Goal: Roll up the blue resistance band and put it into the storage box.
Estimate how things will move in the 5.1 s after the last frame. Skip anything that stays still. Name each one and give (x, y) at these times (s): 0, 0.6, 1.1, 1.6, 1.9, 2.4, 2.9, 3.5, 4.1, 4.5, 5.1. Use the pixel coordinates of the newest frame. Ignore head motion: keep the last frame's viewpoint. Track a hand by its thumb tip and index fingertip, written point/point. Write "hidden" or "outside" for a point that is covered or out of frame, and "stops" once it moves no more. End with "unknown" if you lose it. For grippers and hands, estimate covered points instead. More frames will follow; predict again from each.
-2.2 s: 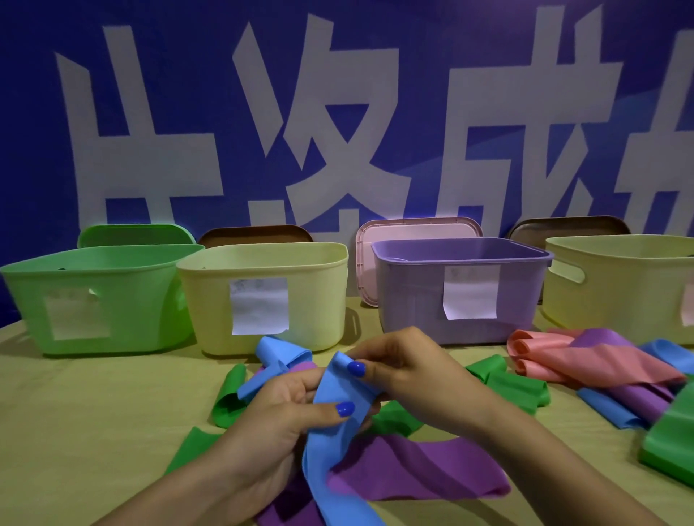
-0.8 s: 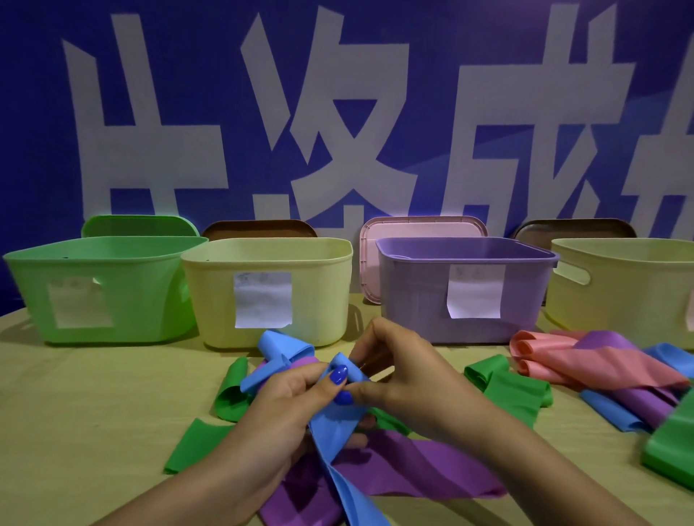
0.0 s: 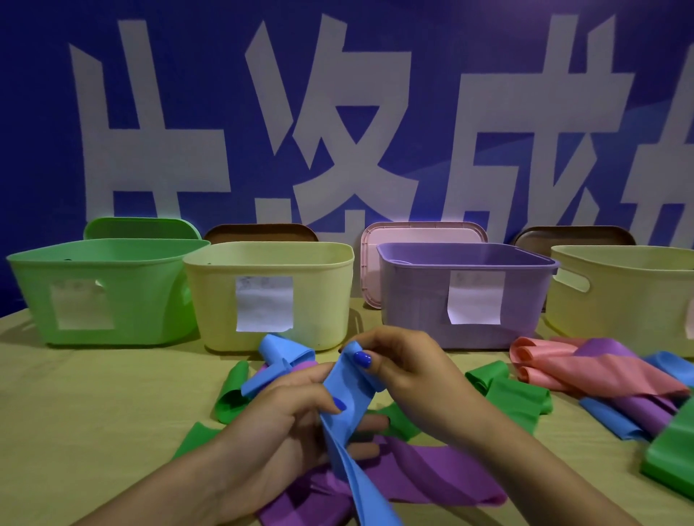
blue resistance band: (347, 403) (338, 393) (330, 419) (345, 409) (336, 404) (337, 431) (338, 399) (318, 427) (337, 414) (333, 421) (313, 425)
left hand: (342, 422)/(385, 373) (358, 357)/(373, 366) (358, 390)/(371, 370) (354, 425)/(392, 376) (364, 381)/(383, 381) (341, 369)/(366, 376) (364, 398)/(375, 361) (342, 380)/(367, 374) (345, 398)/(381, 362) (353, 402)/(376, 370) (340, 350)/(362, 354)
right hand: (351, 350)/(338, 358) (328, 381)/(337, 341) (342, 386)/(313, 377) (347, 380)/(352, 351) (334, 395)/(353, 358) (321, 386)/(327, 360) (347, 375)/(353, 356) (315, 393)/(311, 364) (336, 379)/(347, 351) (325, 391)/(334, 360) (327, 380)/(311, 368)

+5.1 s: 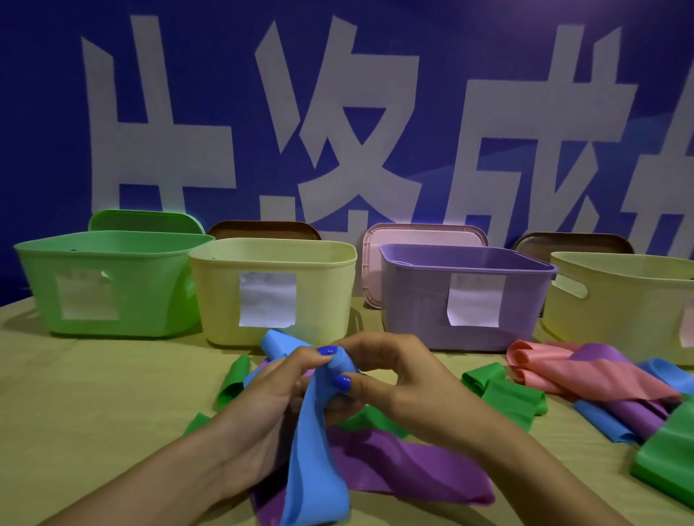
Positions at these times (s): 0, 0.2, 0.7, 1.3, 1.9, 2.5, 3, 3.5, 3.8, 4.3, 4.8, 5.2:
blue resistance band: (314, 418) (327, 414) (347, 394) (351, 388) (343, 383) (339, 377) (342, 374) (352, 367) (358, 379) (360, 386) (353, 362) (351, 363)
left hand: (343, 345)/(362, 351) (343, 367)/(373, 370) (368, 420)/(386, 406) (376, 426)/(387, 402) (368, 411)/(378, 388) (329, 401)/(356, 378) (349, 390)/(361, 367) (355, 379)/(363, 355) (365, 386)/(373, 357) (371, 421)/(380, 367) (350, 389)/(357, 358) (372, 404)/(369, 348)
right hand: (330, 375)/(314, 362) (338, 377)/(331, 358) (344, 376)/(347, 342) (340, 414)/(363, 367) (358, 354)/(337, 360) (356, 362)/(355, 353) (348, 360)/(360, 337) (337, 375)/(363, 353) (330, 389)/(371, 357) (344, 364)/(338, 351) (354, 338)/(329, 346) (347, 360)/(336, 346)

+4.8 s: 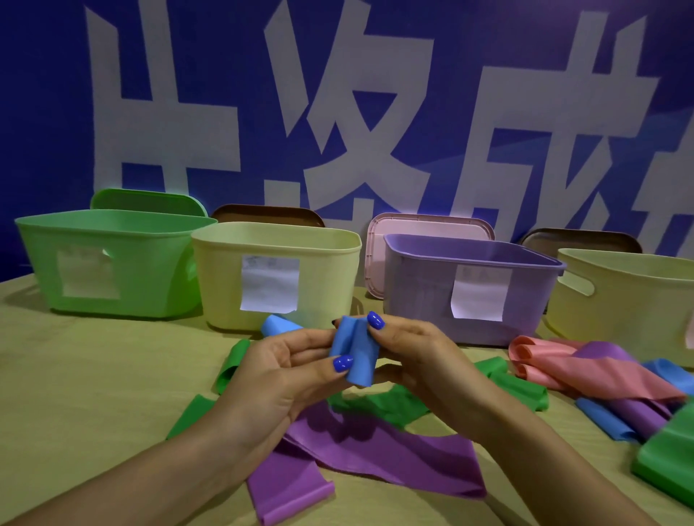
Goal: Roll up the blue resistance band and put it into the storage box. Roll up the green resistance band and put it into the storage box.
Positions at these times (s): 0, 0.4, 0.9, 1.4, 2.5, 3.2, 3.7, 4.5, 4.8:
green resistance band: (232, 365) (232, 365) (232, 365) (232, 365) (232, 365) (232, 365) (248, 385) (309, 377) (328, 375)
blue resistance band: (279, 326) (279, 326) (279, 326) (279, 326) (279, 326) (297, 332) (384, 336) stops
loosely rolled purple resistance band: (290, 362) (290, 362) (290, 362) (290, 362) (290, 362) (307, 365) (420, 362) (396, 389) (396, 389)
flat purple resistance band: (360, 442) (360, 442) (360, 442) (360, 442) (360, 442) (335, 423) (373, 446) stops
left hand: (352, 375)/(360, 345) (374, 392)/(372, 336) (363, 364)/(383, 333) (365, 362)/(382, 334) (199, 278)/(218, 297) (241, 290)/(251, 297) (274, 351)/(247, 332) (304, 323)/(329, 324) (343, 345)/(359, 335)
right hand: (358, 325)/(332, 332) (350, 347)/(339, 332) (353, 340)/(335, 328) (350, 342)/(351, 332) (308, 228)/(316, 212) (313, 372)/(319, 327) (414, 316)/(409, 315) (315, 338)/(311, 333) (330, 320)/(331, 331)

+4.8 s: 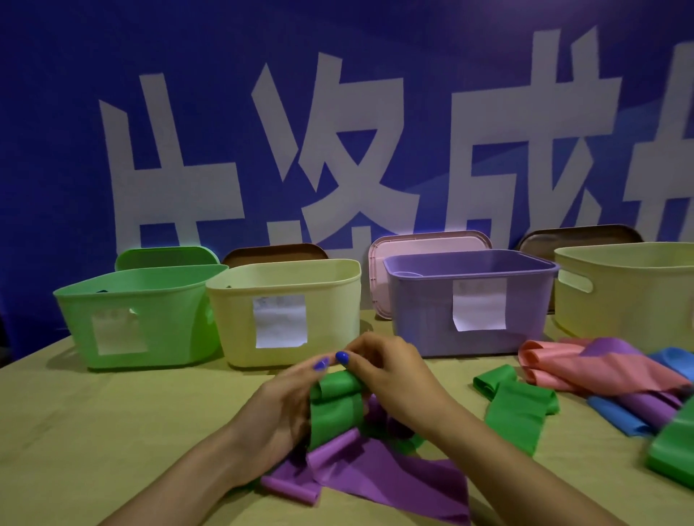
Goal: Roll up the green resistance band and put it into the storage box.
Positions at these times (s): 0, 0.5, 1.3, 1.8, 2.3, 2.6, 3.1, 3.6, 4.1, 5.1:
green resistance band: (335, 403) (316, 402) (335, 387) (310, 379) (320, 344) (336, 335) (323, 321) (353, 322) (362, 361) (351, 397)
left hand: (345, 374)/(364, 361) (330, 364)/(344, 370) (350, 382)/(349, 351) (309, 349)/(316, 337) (294, 342)/(306, 328) (289, 348)/(302, 325) (280, 346)/(291, 325) (281, 327)/(284, 322) (277, 320)/(279, 319) (333, 365)/(359, 379)
right hand: (336, 350)/(338, 360) (327, 343)/(341, 344) (342, 339)/(340, 349) (312, 407)/(318, 381) (343, 359)/(336, 310) (373, 328)/(370, 268) (402, 309)/(381, 265) (480, 311)/(479, 269) (476, 348)/(455, 347) (344, 349)/(348, 365)

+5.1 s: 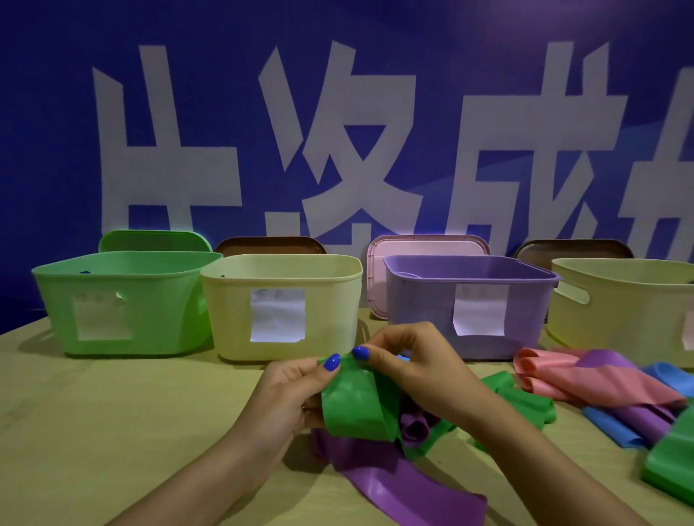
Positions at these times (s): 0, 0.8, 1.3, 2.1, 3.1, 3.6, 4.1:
left hand: (340, 364)/(366, 380) (339, 360)/(361, 389) (339, 367)/(361, 378) (341, 370)/(351, 364) (350, 384)/(348, 360) (344, 379)/(350, 353) (345, 386)/(340, 342)
right hand: (350, 348)/(353, 365) (351, 360)/(352, 372) (359, 367)/(349, 364) (359, 363)/(360, 367) (359, 356)/(347, 356) (366, 375)/(352, 363) (361, 367)/(347, 362)

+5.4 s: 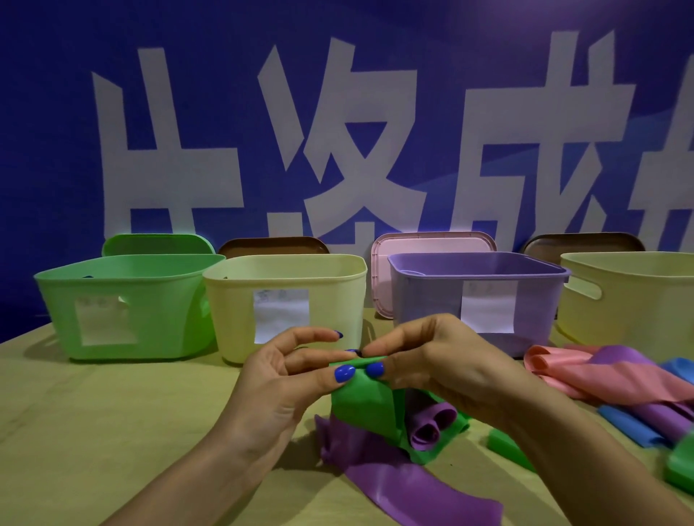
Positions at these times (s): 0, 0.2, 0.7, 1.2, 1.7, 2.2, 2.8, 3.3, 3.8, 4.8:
left hand: (353, 384)/(346, 341) (366, 387)/(350, 341) (351, 381)/(352, 354) (372, 388)/(360, 357) (353, 378)/(355, 362) (360, 378)/(350, 359) (360, 391)/(361, 358) (367, 390)/(353, 350) (374, 386)/(357, 351) (369, 367)/(345, 319)
right hand: (373, 375)/(360, 365) (372, 378)/(367, 368) (374, 375)/(356, 355) (372, 375)/(357, 370) (365, 371)/(363, 363) (368, 368)/(356, 346) (373, 371)/(357, 349) (362, 359)/(351, 347) (369, 379)/(363, 360) (354, 373)/(340, 334)

